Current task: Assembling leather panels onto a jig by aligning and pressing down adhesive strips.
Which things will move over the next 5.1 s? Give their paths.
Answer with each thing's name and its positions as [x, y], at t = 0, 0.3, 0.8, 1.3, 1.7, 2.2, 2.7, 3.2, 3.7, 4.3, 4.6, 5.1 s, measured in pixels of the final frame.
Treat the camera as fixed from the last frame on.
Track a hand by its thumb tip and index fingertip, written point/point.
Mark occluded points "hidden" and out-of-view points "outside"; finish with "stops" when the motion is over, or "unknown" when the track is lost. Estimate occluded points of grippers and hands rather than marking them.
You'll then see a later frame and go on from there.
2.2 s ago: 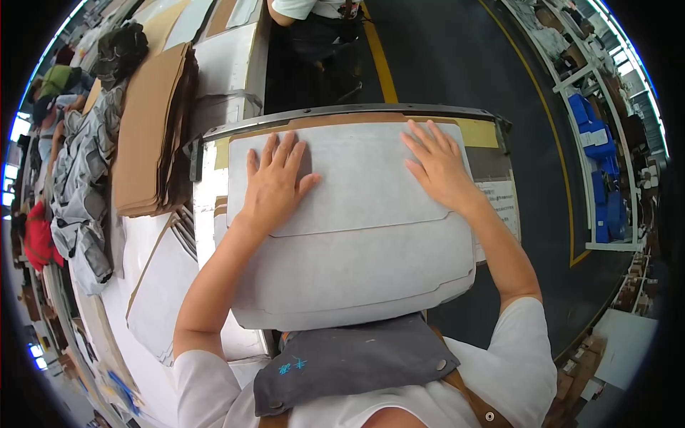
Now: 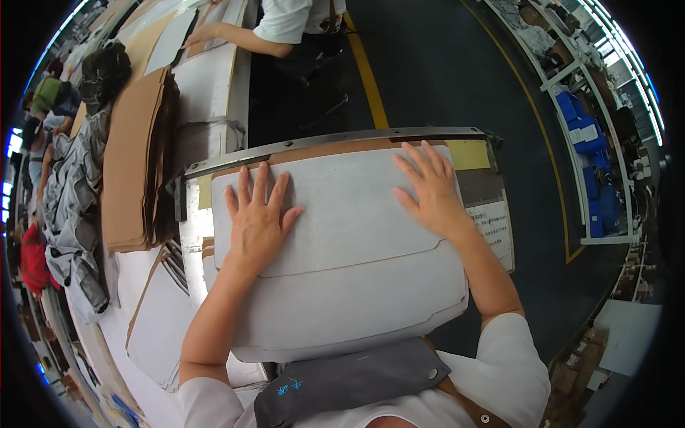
white-backed brown leather panel: [336, 210] [338, 208] [337, 211] [338, 211] [340, 209] [339, 207] [338, 203] [194, 284] [162, 327] stops
white-backed brown leather panel: [348, 303] [348, 303] [348, 303] [348, 303] [348, 303] [348, 303] [348, 303] [348, 303] [348, 303] [335, 273] [336, 272] [337, 266]
left hand: [298, 209]/[284, 175] [293, 208]/[282, 173] [298, 208]/[286, 174] [300, 207]/[286, 175] [297, 207]/[284, 174] [327, 194]/[319, 158] [236, 197]/[207, 166] [131, 318]/[112, 299] [138, 317]/[122, 309] [300, 261]/[286, 218] [299, 239]/[284, 208] [271, 204]/[268, 197]
right hand: [401, 190]/[400, 158] [398, 192]/[398, 159] [402, 192]/[406, 161] [402, 193]/[405, 161] [401, 193]/[403, 161] [405, 185]/[404, 150] [427, 168]/[449, 139] [281, 173]/[290, 173] [214, 251]/[210, 239] [372, 244]/[363, 218] [368, 243]/[360, 215] [442, 176]/[447, 169]

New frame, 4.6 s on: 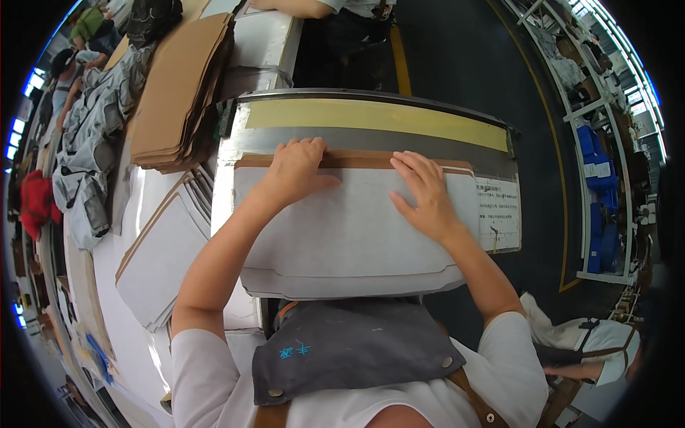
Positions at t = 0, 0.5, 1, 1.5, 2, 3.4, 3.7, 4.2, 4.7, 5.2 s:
white-backed brown leather panel: [360, 217] [375, 189] [370, 159] [368, 157] [371, 160] stops
left hand: [329, 182]/[321, 151] [328, 122]/[328, 115] [347, 167]/[340, 134] [342, 158]/[337, 124] [342, 156]/[337, 123] [345, 161]/[339, 128] [336, 162]/[331, 126] [336, 162]/[332, 128] [345, 158]/[336, 124] [337, 159]/[332, 124]
right hand: [393, 196]/[392, 166] [469, 139]/[474, 134] [429, 164]/[428, 137] [430, 159]/[433, 129] [431, 158]/[433, 130] [432, 161]/[435, 134] stops

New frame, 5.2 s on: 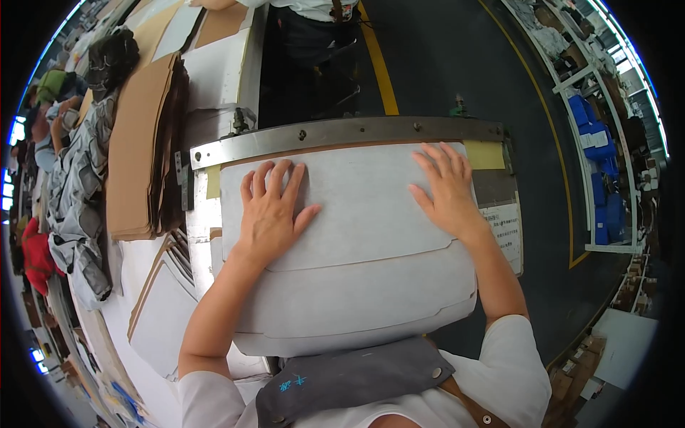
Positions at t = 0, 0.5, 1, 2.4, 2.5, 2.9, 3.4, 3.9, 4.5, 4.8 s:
white-backed brown leather panel: [347, 204] [349, 204] [347, 202] [164, 318] stops
white-backed brown leather panel: [355, 297] [355, 297] [355, 297] [355, 297] [355, 297] [340, 265] [339, 273] [344, 215] [345, 198] [345, 202]
left hand: [312, 206]/[299, 168] [312, 206]/[300, 166] [264, 193]/[234, 162] [139, 299]/[126, 293] [190, 286]/[174, 269] [294, 224]/[284, 195] [278, 223]/[280, 208] [323, 213]/[315, 176] unknown
right hand: [413, 189]/[416, 157] [413, 187]/[416, 155] [443, 163]/[465, 136] [238, 253]/[226, 237] [308, 237]/[296, 216] [370, 243]/[362, 207] [416, 206]/[416, 196] [399, 190]/[392, 162] [400, 183]/[395, 154] [397, 189]/[393, 158]

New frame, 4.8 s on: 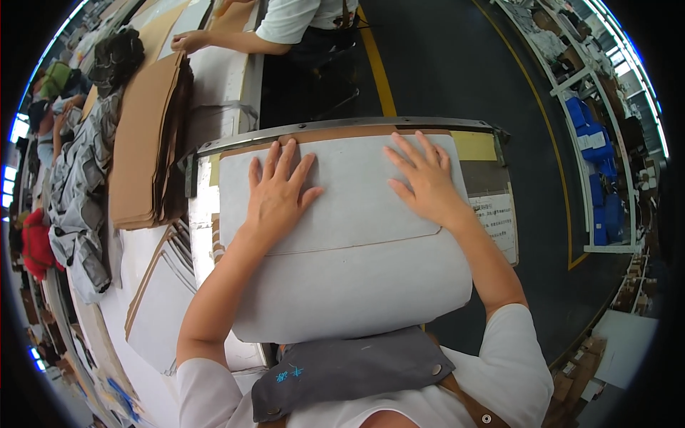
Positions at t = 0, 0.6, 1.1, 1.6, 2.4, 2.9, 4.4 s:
white-backed brown leather panel: [342, 193] [345, 193] [344, 190] [344, 189] [342, 191] [343, 194] [217, 238]
left hand: [315, 188]/[309, 156] [317, 191]/[309, 157] [323, 188]/[313, 156] [322, 187]/[313, 155] [312, 189]/[305, 155] [319, 190]/[311, 156] [125, 261]/[127, 260]
right hand: [393, 182]/[389, 151] [392, 186]/[388, 153] [399, 183]/[392, 151] [400, 183]/[393, 151] [390, 184]/[387, 152] [396, 185]/[391, 153] [356, 118]/[367, 125]

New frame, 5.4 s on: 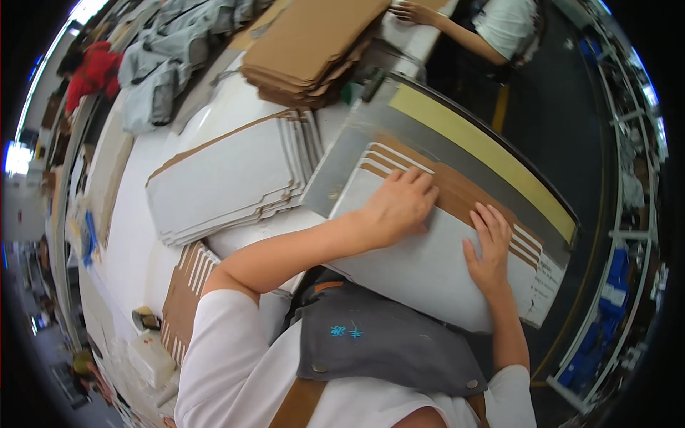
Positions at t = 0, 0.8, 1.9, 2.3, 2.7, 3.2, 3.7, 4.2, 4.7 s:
white-backed brown leather panel: [428, 248] [431, 256] [459, 186] stops
left hand: [416, 228]/[431, 192] [425, 186]/[425, 181] unknown
right hand: [465, 240]/[474, 211] [460, 236]/[472, 209] [503, 206]/[512, 184] [503, 209]/[515, 187] [501, 210]/[514, 186] stops

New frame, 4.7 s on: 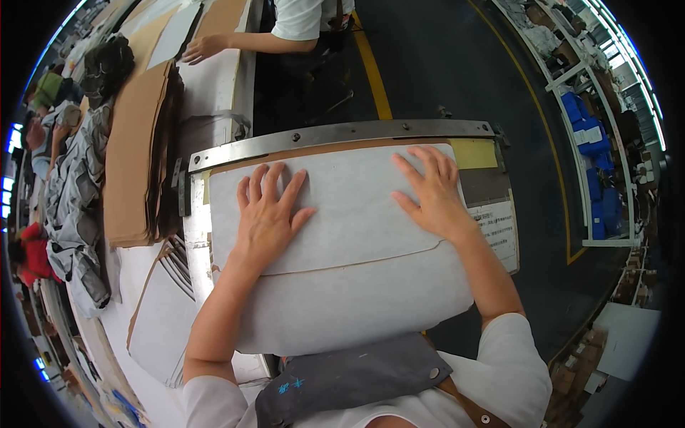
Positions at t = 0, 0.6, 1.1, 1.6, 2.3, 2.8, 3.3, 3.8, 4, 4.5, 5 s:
white-backed brown leather panel: [337, 208] [339, 208] [345, 204] [344, 199] [363, 218] [335, 293] [331, 297] [333, 299] [336, 300] [337, 300] [324, 294]
left hand: [310, 210]/[299, 174] [310, 208]/[291, 171] [259, 199]/[223, 167] [236, 197]/[213, 170] [199, 191]/[196, 185] [190, 253]/[192, 244] [254, 262]/[259, 251] [258, 260]/[259, 256] [248, 260]/[248, 260] [247, 260]/[246, 261] [218, 299]/[214, 296]
right hand: [396, 196]/[398, 160] [399, 194]/[402, 160] [437, 172]/[455, 143] [450, 154]/[454, 154] [526, 193]/[522, 184] [530, 217]/[521, 194] [433, 229]/[425, 212] [429, 233]/[427, 228] [420, 234]/[419, 228] [404, 237]/[406, 237] [461, 235]/[471, 234]

